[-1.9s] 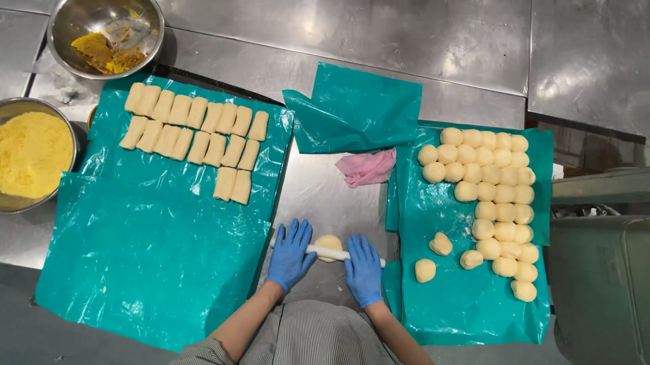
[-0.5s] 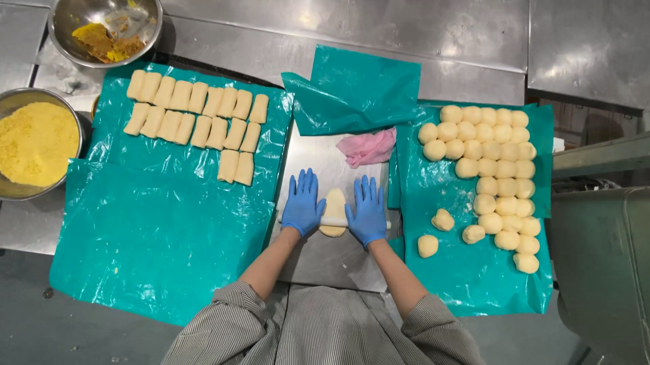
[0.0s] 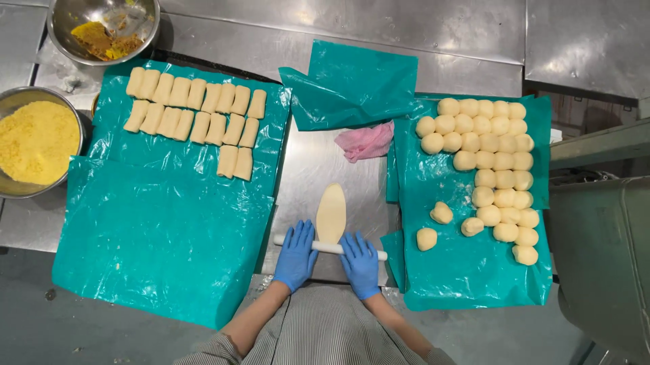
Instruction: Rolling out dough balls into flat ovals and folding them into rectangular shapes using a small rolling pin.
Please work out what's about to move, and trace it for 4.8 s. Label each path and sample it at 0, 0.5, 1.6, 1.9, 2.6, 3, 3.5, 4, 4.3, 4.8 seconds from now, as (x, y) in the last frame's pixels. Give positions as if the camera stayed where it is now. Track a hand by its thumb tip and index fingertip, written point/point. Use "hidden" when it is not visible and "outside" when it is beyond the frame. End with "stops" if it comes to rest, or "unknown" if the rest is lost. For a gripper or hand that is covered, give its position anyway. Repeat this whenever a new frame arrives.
white rolling pin: (330, 247) (375, 207) (382, 215) stops
pale dough piece: (331, 214) (333, 231) (329, 226) (331, 226) (331, 216) (331, 219) (325, 235) (310, 224) (305, 212) (221, 164)
left hand: (316, 249)/(309, 224) (345, 203)/(338, 181) (329, 243)/(320, 205) (329, 243)/(320, 203) (330, 225)/(326, 190) (331, 226)/(331, 208) (330, 239)/(330, 223) (313, 218)/(319, 214) (308, 212)/(306, 204) (220, 159)/(218, 155)
right hand: (339, 255)/(344, 236) (377, 232)/(385, 224) (329, 240)/(344, 208) (330, 240)/(347, 208) (333, 226)/(344, 194) (333, 228)/(337, 209) (333, 238)/(331, 229) (322, 235)/(315, 224) (312, 217)/(312, 205) (322, 208)/(319, 194)

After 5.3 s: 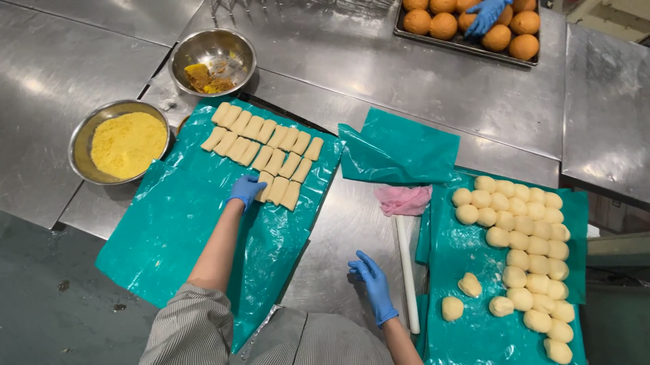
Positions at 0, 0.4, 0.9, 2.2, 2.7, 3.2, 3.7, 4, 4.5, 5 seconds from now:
white rolling pin: (407, 272) (407, 272) (407, 272) (368, 278) (367, 234) (369, 232) (367, 251) (364, 275) (361, 310) (417, 280)
pale dough piece: (466, 214) (466, 214) (471, 212) (364, 265) (363, 244) (368, 232) (367, 244) (367, 251) (367, 267) (363, 283)
left hand: (265, 183)/(255, 180) (263, 174)/(252, 174) (361, 228)/(362, 219) (341, 272)/(351, 254) (356, 208)/(348, 185) (358, 210)/(356, 186) (352, 234)/(342, 207) (343, 274)/(339, 248) (334, 310)/(341, 291) (377, 256)/(376, 234)
right hand: (360, 264)/(356, 252) (428, 246)/(427, 237) (466, 208)/(471, 215) (375, 288)/(380, 275) (384, 224)/(394, 204) (375, 242)/(375, 230) (381, 244)/(398, 222) (372, 287)/(387, 267) (372, 327)/(378, 314) (411, 299)/(423, 289)

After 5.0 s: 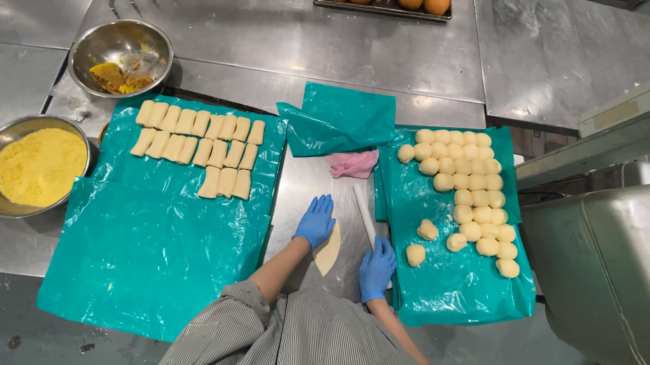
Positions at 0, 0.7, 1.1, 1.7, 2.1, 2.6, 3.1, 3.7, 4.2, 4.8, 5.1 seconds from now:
pale dough piece: (326, 248) (325, 243) (326, 245) (322, 236) (322, 238) (322, 226) (324, 224) (326, 241) (303, 236) (293, 213) (284, 207)
left hand: (334, 221)/(329, 200) (320, 245)/(325, 224) (324, 236)/(324, 212) (323, 263)/(314, 221) (321, 254)/(312, 219) (319, 234)/(309, 204) (318, 224)/(316, 203) (318, 246)/(314, 242) (307, 232)/(315, 231) (288, 214)/(292, 208) (277, 207)/(281, 200)
right hand: (370, 251)/(379, 239) (334, 237)/(335, 217) (332, 237)/(332, 217) (321, 257)/(334, 225) (322, 253)/(338, 223) (328, 232)/(342, 204) (324, 233)/(329, 211) (322, 244)/(322, 234) (309, 248)/(299, 241) (300, 212)/(303, 195) (290, 214)/(295, 190)

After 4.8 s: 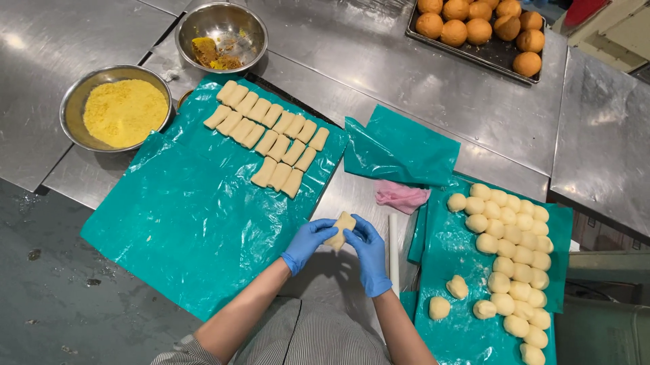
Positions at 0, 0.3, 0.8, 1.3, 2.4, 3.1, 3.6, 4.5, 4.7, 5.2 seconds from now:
pale dough piece: (339, 231) (333, 223) (254, 165) (261, 168) (256, 163) stops
pale dough piece: (479, 192) (479, 192) (479, 192) (479, 192) (501, 177) (528, 183) (369, 268) hidden hidden (359, 260)
left hand: (335, 230)/(339, 225) (328, 220)/(332, 215) (253, 162)/(252, 160) (259, 163)/(249, 157) (359, 239)/(356, 235) (366, 247)/(359, 238) (358, 258)/(359, 247) (371, 269)/(375, 250) (374, 270)/(379, 250) (342, 277)/(350, 257)
right hand: (348, 232)/(355, 217) (340, 231)/(349, 209) (358, 241)/(363, 226) (374, 259)/(376, 245) (484, 177)/(495, 168) (516, 187)/(525, 182) (365, 274)/(376, 245) (396, 286)/(410, 273) (394, 281)/(409, 273) (390, 270)/(401, 264)

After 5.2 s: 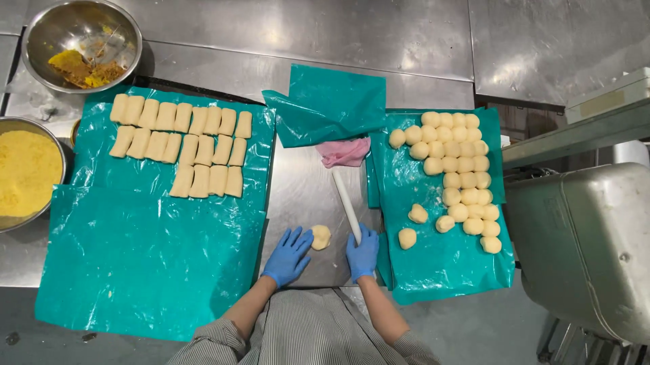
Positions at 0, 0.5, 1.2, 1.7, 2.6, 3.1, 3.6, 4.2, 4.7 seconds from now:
white rolling pin: (351, 217) (315, 244) (313, 220) (320, 234) (323, 273) (318, 263) (317, 287) (323, 213) (325, 173)
left hand: (309, 258)/(311, 237) (294, 247)/(298, 232) (297, 194)/(288, 171) (307, 217)/(302, 195) (309, 275)/(305, 251) (303, 269)/(304, 254) (293, 298)/(298, 277) (302, 180)/(294, 159) (315, 226)/(316, 205)
right hand: (352, 235)/(361, 225) (335, 253)/(333, 239) (326, 202)/(333, 180) (333, 230)/(333, 219) (340, 280)/(342, 262) (336, 273)/(335, 261) (343, 289)/(340, 272) (341, 181)/(344, 164) (323, 227)/(324, 207)

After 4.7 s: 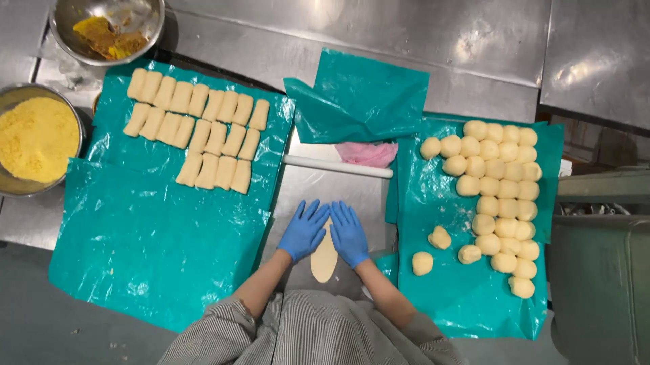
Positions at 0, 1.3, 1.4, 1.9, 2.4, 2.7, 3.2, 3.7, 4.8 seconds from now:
pale dough piece: (324, 253) (327, 269) (328, 269) (328, 266) (330, 258) (332, 261) (329, 263) (325, 282) (163, 170)
left hand: (323, 228)/(326, 207) (325, 295)/(322, 245) (327, 285)/(322, 240) (327, 272)/(323, 236) (326, 247)/(319, 219) (327, 258)/(328, 236) (328, 261)/(327, 247) (321, 258)/(319, 237) (179, 170)/(176, 161)
right hand: (331, 230)/(334, 209) (327, 289)/(336, 249) (328, 278)/(342, 241) (327, 273)/(341, 235) (335, 251)/(346, 222) (333, 262)/(338, 240) (328, 259)/(329, 246) (331, 271)/(330, 263) (245, 224)/(255, 195)

